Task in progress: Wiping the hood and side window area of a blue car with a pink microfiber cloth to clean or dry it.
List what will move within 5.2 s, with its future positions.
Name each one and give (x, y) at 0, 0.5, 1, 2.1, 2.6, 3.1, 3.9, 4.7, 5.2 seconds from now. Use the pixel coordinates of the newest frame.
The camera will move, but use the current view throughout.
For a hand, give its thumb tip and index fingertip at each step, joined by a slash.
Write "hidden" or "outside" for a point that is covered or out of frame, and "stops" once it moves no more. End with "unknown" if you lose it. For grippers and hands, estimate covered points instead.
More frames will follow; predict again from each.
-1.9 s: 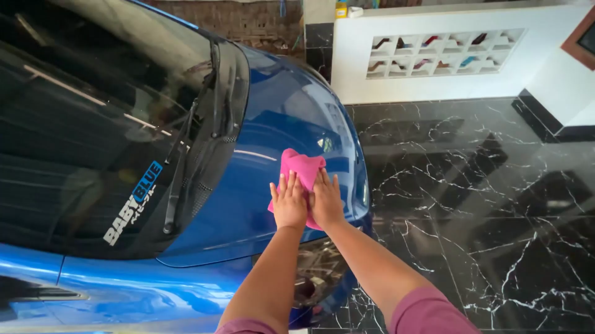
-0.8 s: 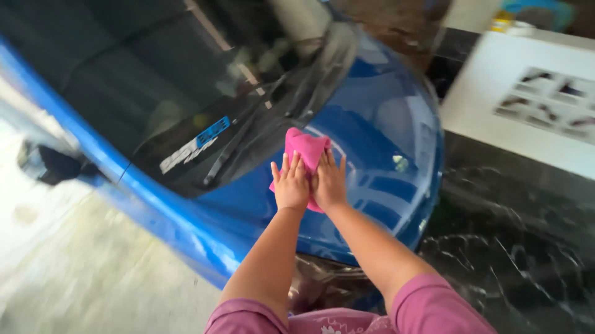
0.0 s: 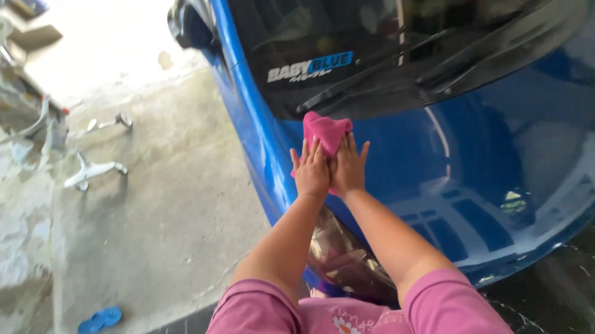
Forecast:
pink microfiber cloth: (324, 150) (322, 139) (331, 152) (350, 163) (348, 129) (348, 129) (368, 156) (383, 125) (380, 122)
left hand: (325, 160)/(322, 139) (322, 151)/(315, 133) (343, 165)/(328, 138) (364, 178)/(347, 155) (357, 141)/(345, 121) (356, 139)/(343, 121) (377, 170)/(365, 146) (381, 134)/(376, 114) (379, 131)/(375, 109)
right hand: (331, 154)/(334, 132) (328, 142)/(329, 122) (340, 154)/(332, 136) (361, 164)/(354, 147) (358, 130)/(350, 109) (358, 128)/(348, 109) (381, 161)/(372, 141) (382, 126)/(385, 103) (380, 123)/(382, 100)

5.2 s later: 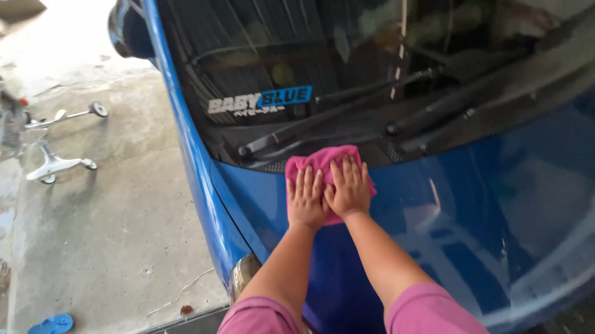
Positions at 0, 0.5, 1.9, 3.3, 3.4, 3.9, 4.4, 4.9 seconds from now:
pink microfiber cloth: (327, 184) (334, 192) (388, 181) (405, 200) (422, 222) (419, 197) (392, 176) (448, 223)
left hand: (326, 193)/(321, 169) (332, 201)/(324, 179) (388, 190)/(382, 167) (405, 209)/(392, 188) (421, 230)/(410, 210) (416, 208)/(410, 183) (389, 185)/(378, 162) (445, 233)/(435, 209)
right hand: (329, 184)/(331, 159) (335, 192)/(335, 168) (389, 183)/(389, 156) (409, 200)/(408, 177) (427, 223)/(423, 200) (422, 194)/(424, 172) (397, 174)/(395, 152) (455, 223)/(456, 202)

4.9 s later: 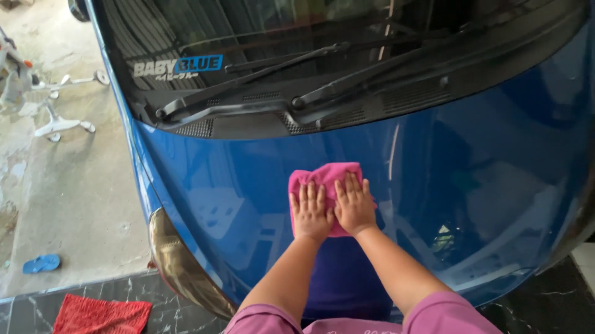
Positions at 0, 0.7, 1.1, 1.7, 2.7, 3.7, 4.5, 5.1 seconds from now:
pink microfiber cloth: (330, 199) (336, 152) (334, 153) (333, 150) (407, 169) (395, 130) (460, 196) (461, 132)
left hand: (331, 210)/(322, 185) (338, 166)/(327, 139) (335, 167)/(325, 140) (336, 164)/(325, 138) (408, 180)/(402, 152) (396, 142)/(385, 114) (458, 206)/(452, 180) (461, 145)/(452, 116)
right hand: (334, 199)/(333, 178) (341, 154)/(336, 128) (340, 154)/(335, 128) (339, 153)/(334, 127) (413, 170)/(414, 144) (403, 131)/(405, 105) (471, 196)/(475, 172) (465, 132)/(471, 106)

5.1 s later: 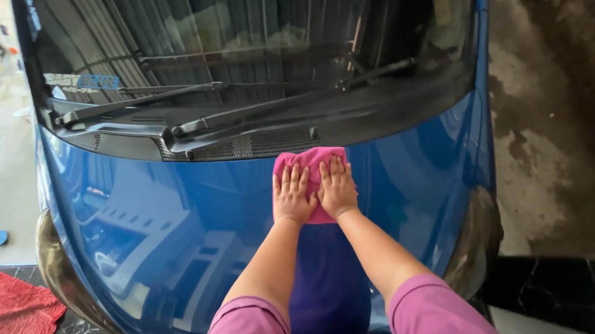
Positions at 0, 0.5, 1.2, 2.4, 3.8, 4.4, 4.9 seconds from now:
pink microfiber cloth: (312, 184) (307, 168) (315, 206) (365, 179) (365, 227) (322, 168) (314, 163)
left hand: (314, 196)/(307, 166) (308, 180)/(301, 149) (317, 217)/(311, 189) (367, 191)/(359, 162) (365, 239)/(364, 211) (323, 180)/(314, 153) (316, 173)/(305, 149)
right hand: (319, 184)/(319, 160) (314, 168)/(313, 144) (324, 207)/(324, 186) (371, 180)/(368, 157) (373, 229)/(376, 208) (327, 171)/(325, 144) (322, 165)/(317, 140)

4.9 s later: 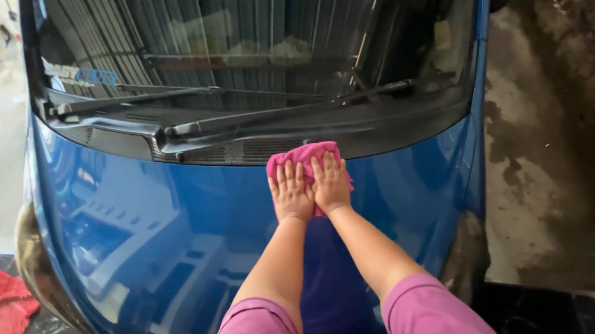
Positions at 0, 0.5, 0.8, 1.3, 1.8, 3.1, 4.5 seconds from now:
pink microfiber cloth: (308, 178) (298, 237) (302, 265) (283, 200) (236, 208) (253, 203) (204, 248)
left hand: (310, 188)/(300, 163) (298, 246)/(294, 219) (304, 276)/(303, 247) (284, 210)/(281, 183) (236, 220)/(227, 193) (253, 215)/(245, 187) (207, 258)/(199, 232)
right hand: (316, 180)/(313, 155) (306, 239)/(305, 216) (312, 266)/(316, 246) (291, 202)/(293, 177) (241, 210)/(237, 186) (260, 205)/(257, 180) (212, 248)/(203, 227)

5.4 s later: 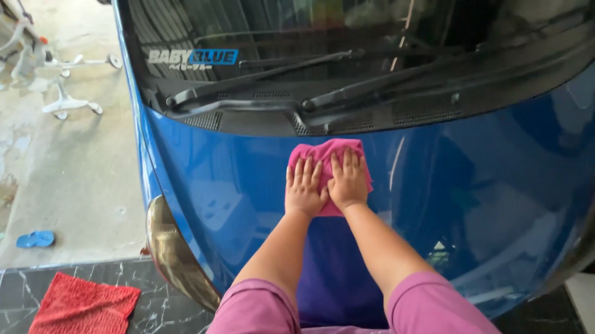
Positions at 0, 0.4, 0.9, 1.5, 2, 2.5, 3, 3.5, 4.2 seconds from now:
pink microfiber cloth: (328, 176) (327, 182) (328, 229) (289, 194) (270, 165) (268, 191) (271, 224) (240, 203) (213, 151)
left hand: (327, 189)/(321, 161) (327, 193)/(318, 167) (327, 241)/(318, 216) (290, 209)/(282, 182) (272, 180)/(264, 152) (268, 202)/(260, 177) (271, 235)/(262, 211) (237, 213)/(234, 189) (213, 164)/(206, 139)
right hand: (334, 176)/(332, 151) (334, 182)/(330, 158) (334, 233)/(328, 209) (293, 197)/(287, 172) (269, 166)/(269, 142) (268, 193)/(269, 171) (268, 226)/(268, 204) (238, 203)/(241, 183) (211, 152)/(210, 129)

